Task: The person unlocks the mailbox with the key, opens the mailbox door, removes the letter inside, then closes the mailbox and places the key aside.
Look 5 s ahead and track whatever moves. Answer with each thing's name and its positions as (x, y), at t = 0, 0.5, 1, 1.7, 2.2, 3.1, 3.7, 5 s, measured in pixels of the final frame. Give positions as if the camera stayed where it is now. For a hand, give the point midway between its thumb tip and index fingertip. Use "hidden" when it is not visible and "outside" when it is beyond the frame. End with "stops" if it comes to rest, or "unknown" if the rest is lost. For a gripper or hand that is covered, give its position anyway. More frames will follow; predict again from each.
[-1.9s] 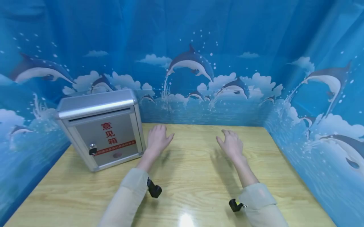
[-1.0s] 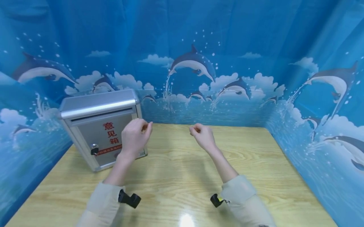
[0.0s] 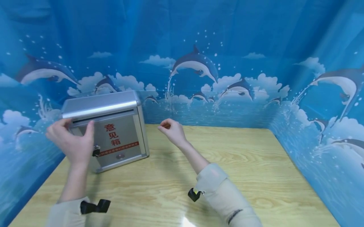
silver metal mailbox: (107, 131) (107, 131) (107, 131) (107, 131) (106, 131) (106, 131) (110, 130) (153, 114)
left hand: (78, 119) (67, 121) (80, 129) (84, 128) (87, 129) (87, 132) (90, 129) (132, 113)
right hand: (158, 126) (148, 125) (142, 127) (138, 124) (136, 124) (134, 125) (139, 123) (175, 112)

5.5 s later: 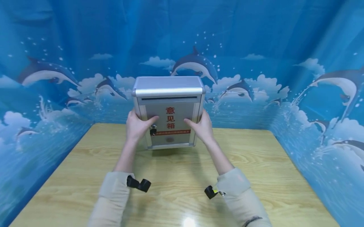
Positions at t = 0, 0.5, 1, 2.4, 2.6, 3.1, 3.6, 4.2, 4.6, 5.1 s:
silver metal mailbox: (169, 113) (185, 113) (198, 117) (205, 123) stops
black-headed key: (153, 131) (153, 131) (153, 131) (153, 131) (153, 131) (153, 131) (153, 131) (153, 131) (153, 131) (190, 136)
left hand: (149, 111) (165, 111) (179, 113) (185, 117) (185, 118) (181, 113) (182, 99) (195, 104) (195, 104) (192, 103)
right hand: (190, 113) (205, 115) (217, 118) (223, 125) (223, 125) (227, 126) (227, 132) (211, 135) (191, 140) (186, 138)

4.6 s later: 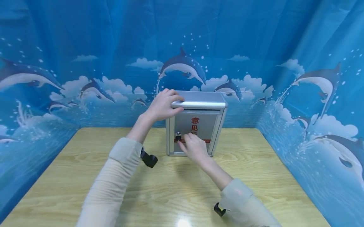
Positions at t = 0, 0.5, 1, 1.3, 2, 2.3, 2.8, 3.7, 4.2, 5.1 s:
black-headed key: (178, 138) (176, 137) (176, 136) (177, 135) (178, 134) (178, 135) (179, 142) (190, 157) (203, 165) (228, 168)
right hand: (181, 141) (177, 139) (178, 139) (179, 140) (177, 137) (177, 138) (179, 144) (190, 156) (203, 163) (226, 165)

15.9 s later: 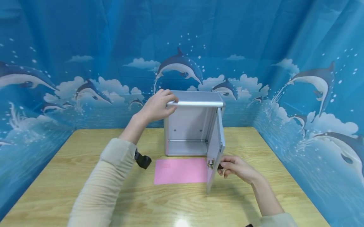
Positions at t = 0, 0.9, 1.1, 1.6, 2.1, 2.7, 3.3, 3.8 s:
black-headed key: (220, 166) (201, 163) (198, 162) (191, 157) (182, 148) (177, 138) stops
right hand: (219, 166) (201, 164) (198, 162) (191, 160) (182, 153) (176, 143) stops

